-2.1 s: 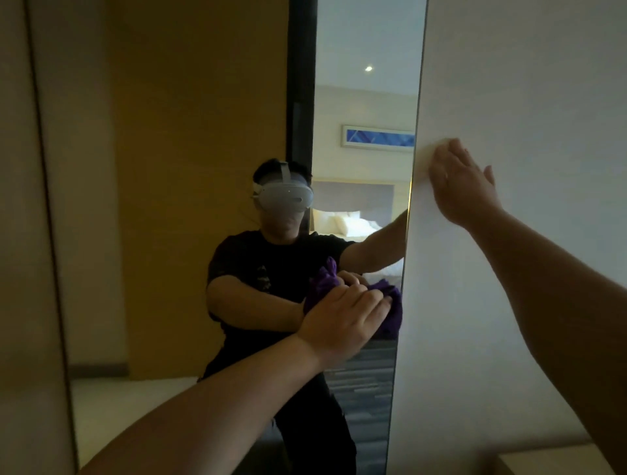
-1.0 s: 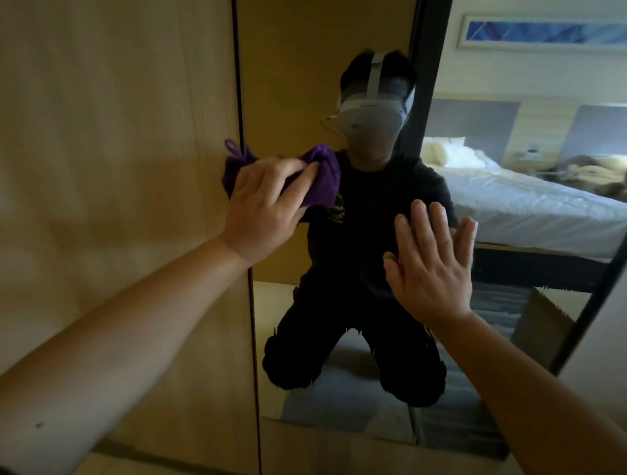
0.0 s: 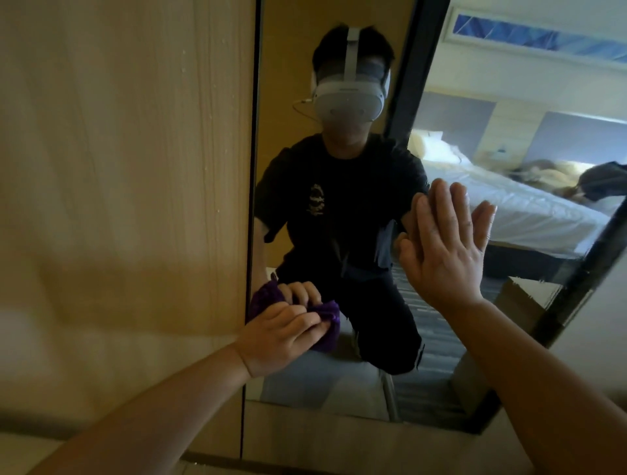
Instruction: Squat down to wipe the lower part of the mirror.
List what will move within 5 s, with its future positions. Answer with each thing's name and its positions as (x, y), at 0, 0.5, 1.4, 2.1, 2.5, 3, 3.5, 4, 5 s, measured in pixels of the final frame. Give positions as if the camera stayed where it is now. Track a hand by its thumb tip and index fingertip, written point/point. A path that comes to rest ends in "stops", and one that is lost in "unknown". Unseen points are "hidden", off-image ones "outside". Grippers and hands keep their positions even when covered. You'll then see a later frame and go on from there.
purple cloth: (295, 321) (401, 87) (341, 327) (519, 24) (437, 243) (407, 304) outside (484, 264) outside
left hand: (310, 327)/(326, 320) (430, 102)/(444, 64) (356, 334)/(377, 324) (541, 51)/(567, 0) (456, 249)/(474, 234) (422, 312)/(443, 298) outside (498, 273)/(522, 258) outside
right hand: (407, 234)/(424, 192) (485, 226)/(507, 181) (490, 225)/(511, 183) (524, 226)/(564, 184) (522, 223)/(562, 184) (568, 234)/(600, 196) (568, 239)/(607, 200) (590, 236)/(597, 206) outside

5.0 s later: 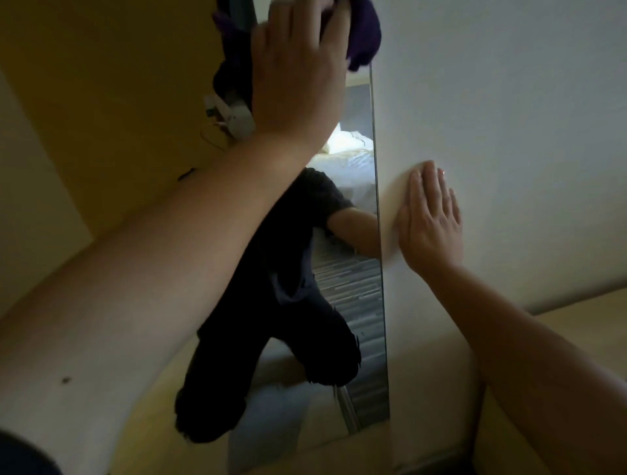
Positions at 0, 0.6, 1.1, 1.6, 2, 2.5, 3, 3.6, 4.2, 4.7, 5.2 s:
purple cloth: (309, 39) (347, 327) (272, 363) (89, 372) (67, 402) (101, 372) outside (149, 344) (200, 436) (204, 445) (231, 327)
left hand: (330, 65)/(333, 26) (365, 337)/(376, 314) (287, 363)/(295, 342) (122, 371)/(117, 344) (104, 397)/(92, 374) (130, 361)/(125, 349) outside/(191, 474) (173, 346)/(172, 332) (220, 431)/(226, 420) (222, 438)/(228, 422) (252, 325)/(251, 312)
right hand: (406, 203)/(421, 167) (409, 205)/(420, 172) (322, 284)/(323, 245) (223, 375)/(219, 331) (204, 376)/(194, 334) (212, 363)/(195, 333) (209, 364)/(195, 331) (258, 345)/(254, 308) (260, 343)/(257, 308) (265, 338)/(253, 309) (314, 324)/(311, 297)

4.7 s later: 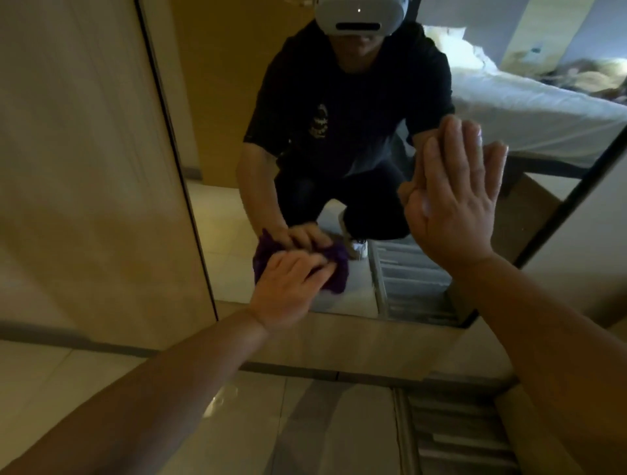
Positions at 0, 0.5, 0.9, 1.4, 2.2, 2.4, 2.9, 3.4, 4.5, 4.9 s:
purple cloth: (301, 268) (391, 149) (372, 297) (400, 243) (434, 262) (414, 297) (473, 232) (571, 152) (422, 301) (412, 315)
left hand: (318, 271)/(331, 258) (416, 157)/(429, 136) (385, 304)/(402, 296) (421, 246)/(432, 231) (453, 270)/(472, 260) (430, 304)/(448, 298) (499, 241)/(510, 231) (609, 155)/outside (437, 314)/(449, 307) (425, 327)/(439, 319)
right hand: (416, 182)/(436, 132) (490, 185)/(508, 147) (494, 182)/(508, 145) (511, 191)/(514, 151) (566, 185)/(593, 145) (563, 185)/(594, 146) (609, 208)/outside (585, 217)/outside (603, 211)/outside (504, 262)/(506, 224)

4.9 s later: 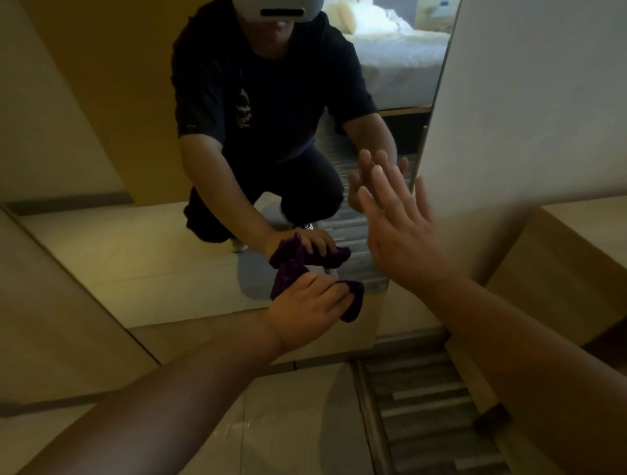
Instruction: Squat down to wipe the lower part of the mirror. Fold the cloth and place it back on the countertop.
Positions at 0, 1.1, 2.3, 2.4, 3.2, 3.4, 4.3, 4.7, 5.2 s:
purple cloth: (318, 292) (262, 304) (172, 315) (170, 315) (53, 359) (71, 366) hidden hidden hidden
left hand: (331, 300)/(346, 289) (264, 324)/(268, 320) (201, 334)/(201, 326) (193, 326)/(196, 319) (78, 372)/(85, 348) (103, 338)/(115, 336) unknown
right hand: (375, 221)/(365, 183) (375, 218)/(366, 177) (230, 254)/(203, 220) (230, 255)/(202, 221) (221, 274)/(205, 231) (174, 321)/(165, 261) unknown

